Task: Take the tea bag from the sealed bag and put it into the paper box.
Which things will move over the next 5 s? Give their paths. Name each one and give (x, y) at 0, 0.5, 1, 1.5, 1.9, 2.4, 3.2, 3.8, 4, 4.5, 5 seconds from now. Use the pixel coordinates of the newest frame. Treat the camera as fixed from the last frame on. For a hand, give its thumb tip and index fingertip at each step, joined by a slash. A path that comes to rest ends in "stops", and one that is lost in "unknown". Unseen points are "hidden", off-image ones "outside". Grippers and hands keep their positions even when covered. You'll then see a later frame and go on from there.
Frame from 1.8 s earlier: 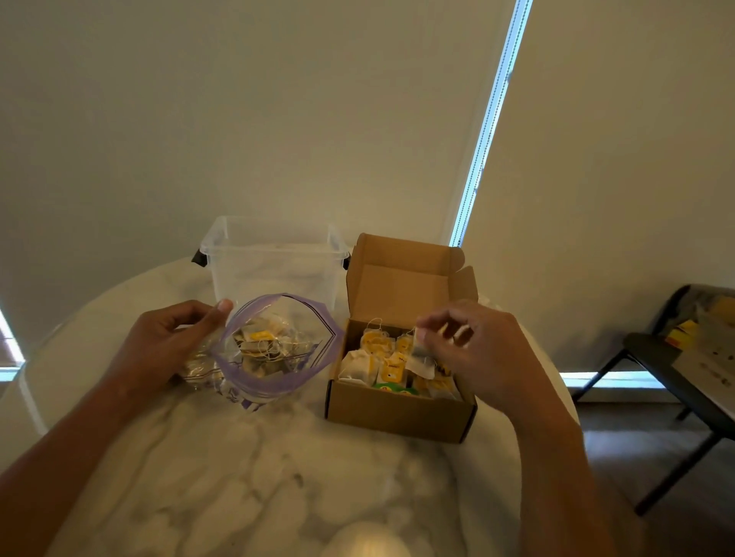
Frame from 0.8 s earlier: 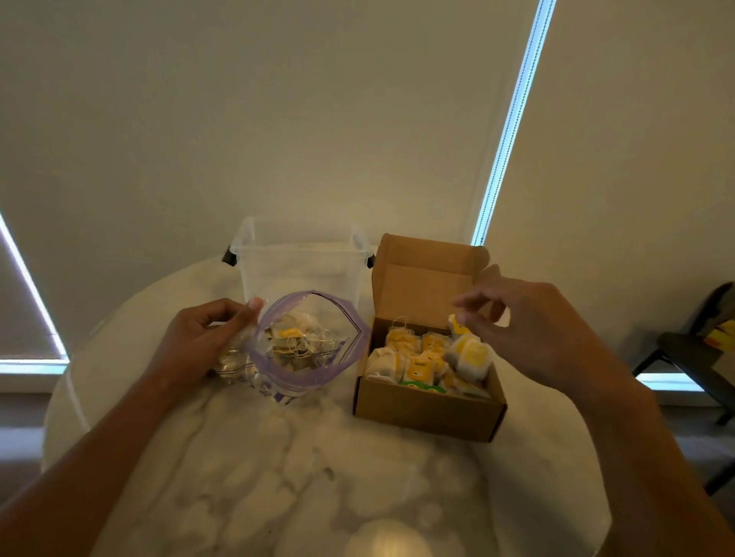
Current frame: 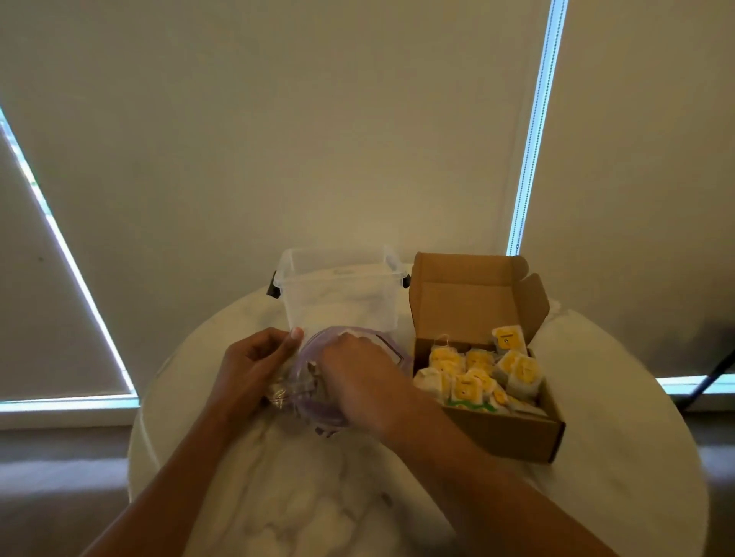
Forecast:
clear zip bag with purple seal: (316, 381) (323, 372) (332, 371) (338, 371) (335, 371) (336, 373) (323, 378) (334, 375) (342, 373) stops
tea bag with yellow tag: hidden (333, 360) (350, 370) (377, 347) (442, 314) (480, 350) (483, 373) stops
tea bag with yellow tag: hidden hidden hidden hidden hidden hidden hidden (346, 364) (372, 348) (489, 321) (483, 345)
right hand: (324, 372)/(330, 373) (328, 354)/(329, 342) (355, 354)/(355, 352) (401, 333)/(397, 326) (458, 304)/(460, 283) (487, 338)/(477, 326) (336, 379)/(329, 376) (347, 354)/(337, 344) (381, 337)/(372, 328) (487, 310)/(486, 289) (478, 330)/(474, 313)

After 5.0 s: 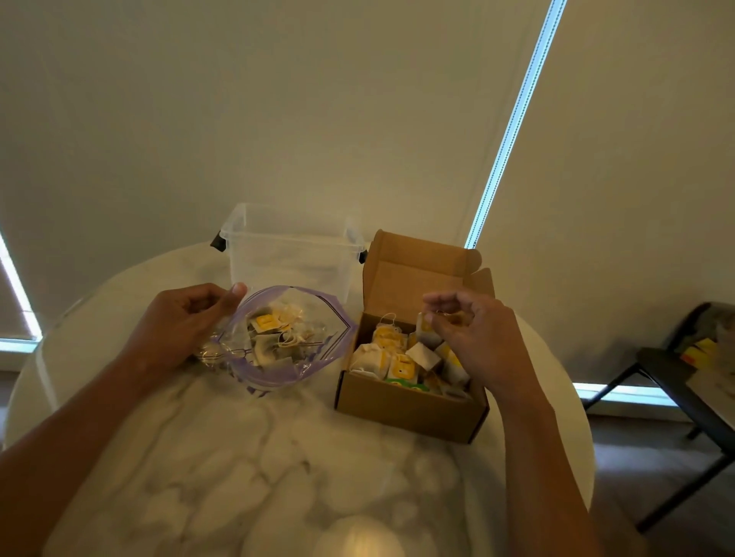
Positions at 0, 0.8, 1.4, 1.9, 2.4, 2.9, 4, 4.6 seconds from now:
clear zip bag with purple seal: (281, 339) (283, 337) (282, 337) (287, 338) (245, 345) (267, 340) (271, 339) (273, 338)
tea bag with yellow tag: (423, 356) (426, 354) (423, 340) (426, 350) (428, 359) stops
tea bag with yellow tag: hidden hidden hidden hidden hidden (275, 317) (294, 315) (399, 324)
right hand: (426, 312)/(425, 295) (416, 377)/(415, 343) (425, 333)/(428, 319) (374, 302)/(375, 283) (258, 343)/(255, 339) (288, 303)/(289, 301) (301, 308)/(292, 292) (397, 304)/(390, 288)

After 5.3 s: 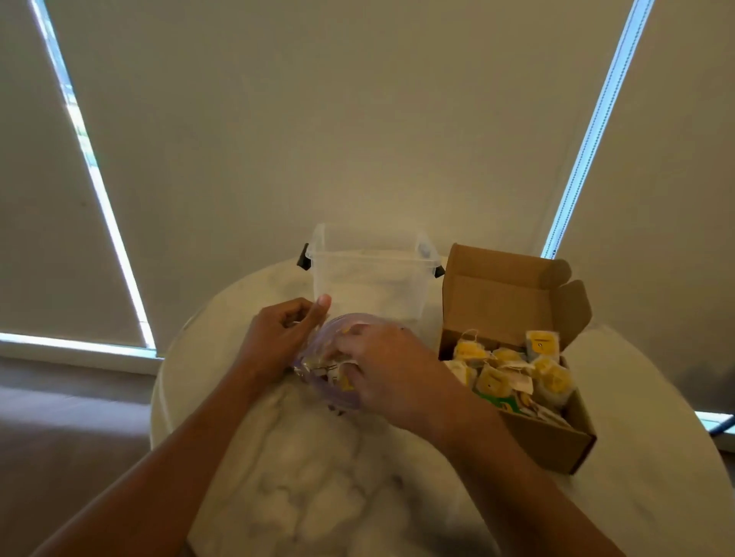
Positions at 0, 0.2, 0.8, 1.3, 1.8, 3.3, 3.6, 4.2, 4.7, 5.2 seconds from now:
clear zip bag with purple seal: (327, 361) (333, 362) (351, 355) (352, 354) (352, 355) (335, 355) (345, 354) (353, 356) stops
tangled pair of tea bags: hidden hidden (423, 324) (499, 304) (507, 338) (501, 340) stops
tea bag with yellow tag: hidden hidden hidden hidden hidden hidden (355, 365) (413, 313) (474, 335) (456, 351)
left hand: (326, 296)/(318, 335) (328, 300)/(327, 322) (328, 310)/(335, 320) (327, 318)/(333, 319) (330, 313)/(332, 319) (326, 301)/(326, 322) (325, 301)/(329, 321) (326, 304)/(332, 321) stops
right hand: (367, 354)/(362, 335) (340, 384)/(337, 337) (434, 310)/(432, 289) (515, 285)/(516, 271) (519, 317)/(514, 309) (360, 385)/(344, 370) (367, 342)/(353, 331) (416, 315)/(418, 313) (483, 335)/(489, 327) (473, 336)/(477, 304)

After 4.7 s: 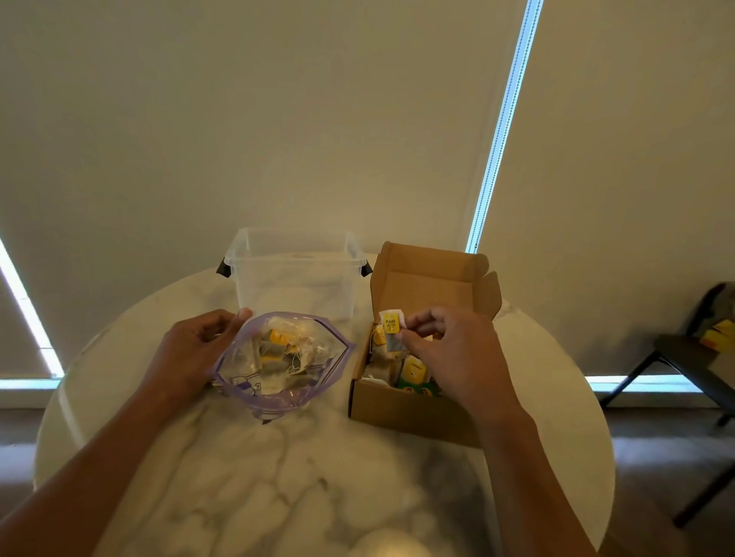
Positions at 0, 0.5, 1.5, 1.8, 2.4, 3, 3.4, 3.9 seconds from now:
clear zip bag with purple seal: (281, 363) (284, 363) (258, 367) (276, 359) (278, 366) (279, 365) (280, 364) (265, 369)
tea bag with yellow tag: (393, 330) (379, 347) (379, 347) (379, 347) (379, 347) hidden hidden hidden
tea bag with yellow tag: hidden hidden hidden (299, 327) (419, 281) (382, 326) (380, 350) (379, 347)
right hand: (401, 328)/(406, 321) (391, 331)/(393, 300) (276, 360)/(271, 349) (303, 323)/(300, 308) (411, 280)/(421, 286) (393, 312)/(383, 298) (382, 328)/(379, 315) (263, 389)/(255, 352)

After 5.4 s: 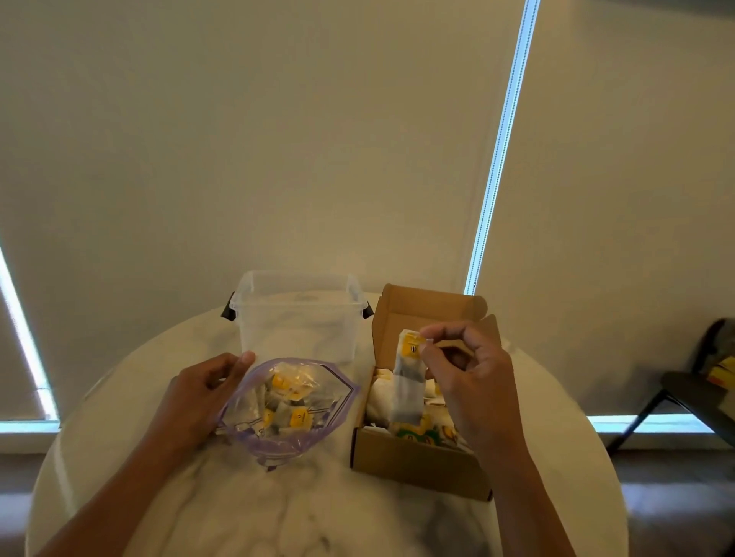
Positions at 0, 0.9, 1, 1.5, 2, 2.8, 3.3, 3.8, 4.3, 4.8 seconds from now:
clear zip bag with purple seal: (285, 410) (288, 409) (288, 410) (286, 409) (287, 410) (288, 411) (288, 411) (287, 411) (282, 413) (266, 415)
long unfolded tea bag with yellow tag: (409, 373) (386, 382) (388, 375) (387, 364) (370, 373) (377, 386) (379, 398) (372, 403) (379, 404) (379, 404)
left hand: (250, 357)/(255, 376) (250, 357)/(256, 379) (250, 357)/(257, 377) (249, 356)/(256, 377) (249, 356)/(255, 382) (251, 357)/(255, 382) (250, 357)/(250, 385) (250, 357)/(254, 381) (249, 354)/(240, 388) (252, 355)/(247, 389)
right hand: (425, 342)/(425, 336) (399, 356)/(398, 355) (409, 348)/(408, 346) (407, 350)/(407, 346) (383, 359)/(384, 354) (389, 366)/(390, 359) (384, 382)/(389, 362) (372, 397)/(378, 385) (312, 392)/(314, 386) (258, 434)/(272, 410)

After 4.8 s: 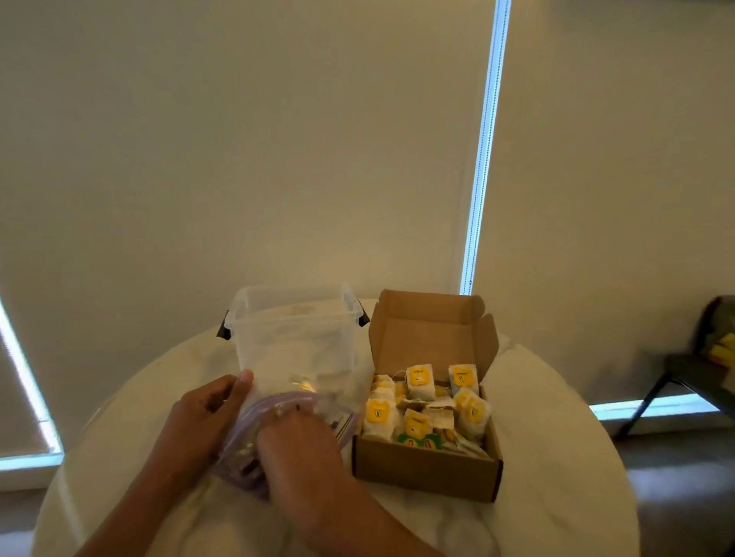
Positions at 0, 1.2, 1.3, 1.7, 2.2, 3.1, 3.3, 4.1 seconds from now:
clear zip bag with purple seal: (270, 434) (273, 431) (279, 428) (284, 428) (284, 428) (289, 428) (290, 429) (269, 437)
tea bag with yellow tag: hidden (302, 391) (300, 396) (291, 403) (296, 400) (421, 389) (410, 416) (416, 425)
left hand: (251, 374)/(249, 409) (246, 374)/(243, 409) (246, 374)/(247, 404) (247, 374)/(240, 412) (248, 375)/(236, 417) (244, 377)/(241, 406) stops
right hand: (263, 454)/(276, 428) (293, 404)/(295, 372) (292, 411)/(307, 367) (294, 409)/(294, 398) (308, 395)/(296, 394) (428, 380)/(426, 368) (415, 406)/(414, 393) (281, 430)/(272, 426)

